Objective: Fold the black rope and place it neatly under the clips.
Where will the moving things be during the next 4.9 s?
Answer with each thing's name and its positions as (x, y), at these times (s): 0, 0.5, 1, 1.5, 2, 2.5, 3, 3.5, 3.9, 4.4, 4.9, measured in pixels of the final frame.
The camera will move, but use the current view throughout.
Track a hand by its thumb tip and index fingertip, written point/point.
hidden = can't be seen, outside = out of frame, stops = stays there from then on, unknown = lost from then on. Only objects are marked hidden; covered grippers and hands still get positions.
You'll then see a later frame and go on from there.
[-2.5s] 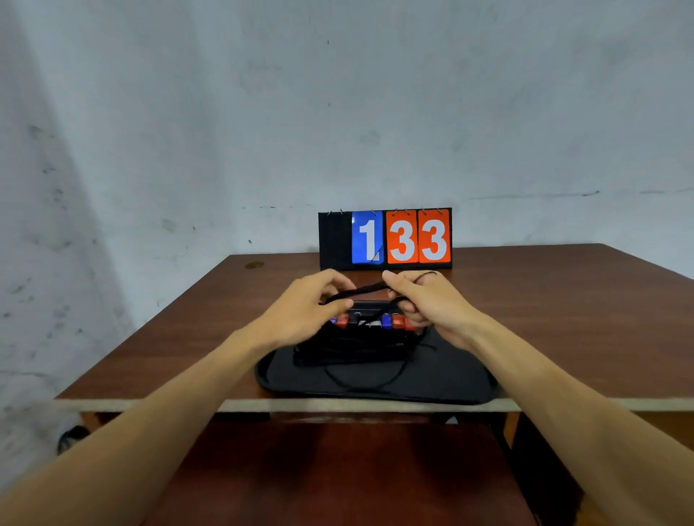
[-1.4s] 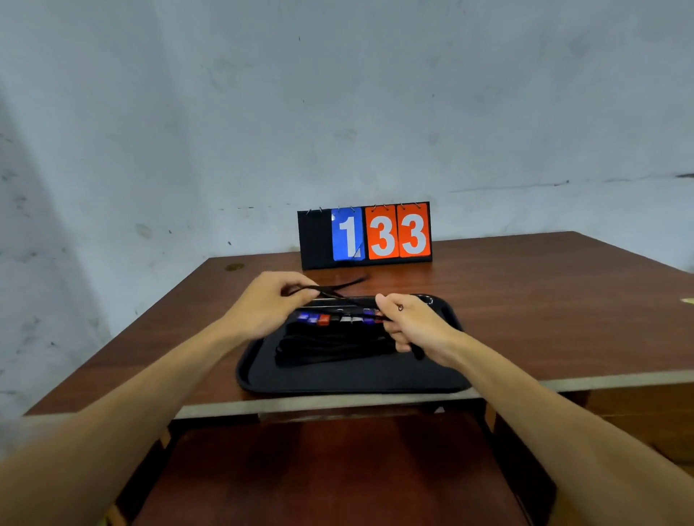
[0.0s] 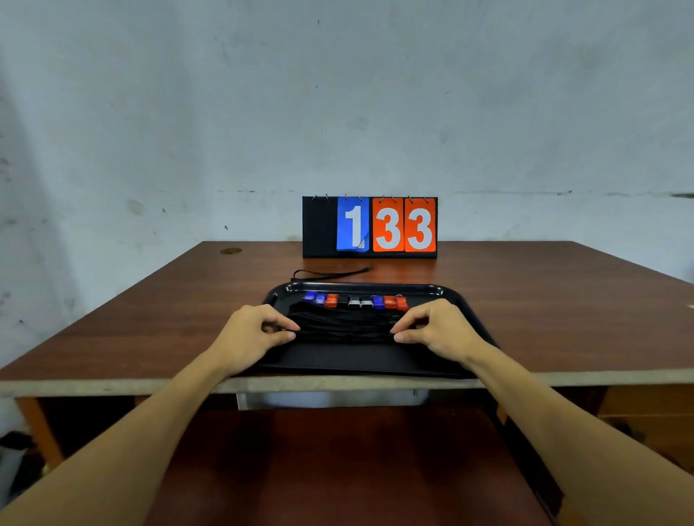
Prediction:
black rope: (327, 274) (327, 274) (327, 274) (327, 274) (319, 280) (307, 249) (350, 233) (362, 230) (357, 257) (371, 266) (365, 294)
left hand: (293, 335)/(300, 328) (292, 335)/(296, 326) (297, 339)/(287, 301) (275, 270)/(280, 269) (276, 267)/(283, 271) (299, 237)/(290, 210) (363, 202)/(360, 212) (384, 165)/(389, 184) (374, 180)/(380, 200) (338, 246)/(340, 259) (320, 301)/(321, 285)
right hand: (394, 339)/(391, 331) (394, 336)/(390, 329) (377, 287)/(372, 287) (336, 256)/(332, 257) (339, 277)/(343, 276) (319, 217)/(322, 220) (374, 170)/(375, 175) (412, 196)/(383, 232) (359, 232)/(332, 283) (400, 269)/(402, 305) (417, 294)/(409, 300)

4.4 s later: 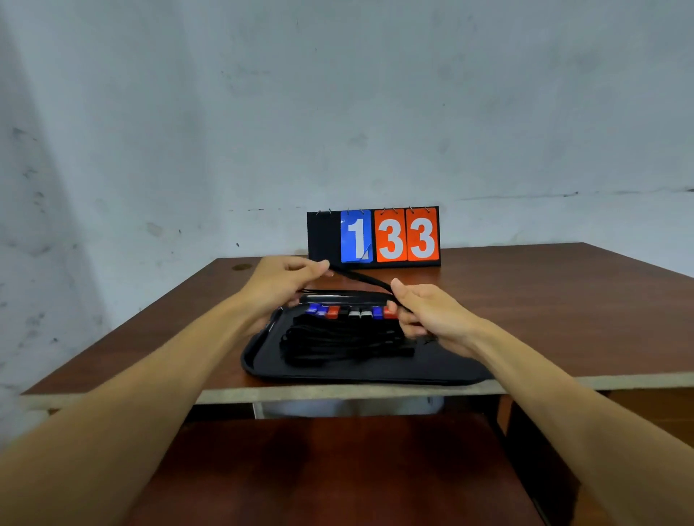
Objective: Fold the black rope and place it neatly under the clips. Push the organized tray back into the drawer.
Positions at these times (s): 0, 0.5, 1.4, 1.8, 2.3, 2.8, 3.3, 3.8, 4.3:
black rope: (363, 279) (360, 305) (341, 362) (342, 356) (343, 351) (347, 355) (347, 355) hidden hidden
black plastic tray: (363, 338) (363, 338) (363, 338) (363, 338) (363, 338) (363, 338) (362, 340) (353, 357) (339, 461)
left hand: (329, 263)/(332, 274) (316, 314)/(316, 299) (289, 365)/(290, 357) (289, 354)/(290, 348) (286, 348)/(293, 346) (277, 335)/(283, 325) (261, 338)/(266, 345) (226, 348)/(229, 344) (147, 476)/(159, 465)
right hand: (389, 281)/(392, 316) (409, 304)/(402, 310) (400, 360)/(394, 357) (394, 357)/(392, 354) (398, 348)/(396, 351) (442, 320)/(434, 312) (468, 339)/(469, 342) (479, 355)/(477, 367) (514, 427)/(505, 416)

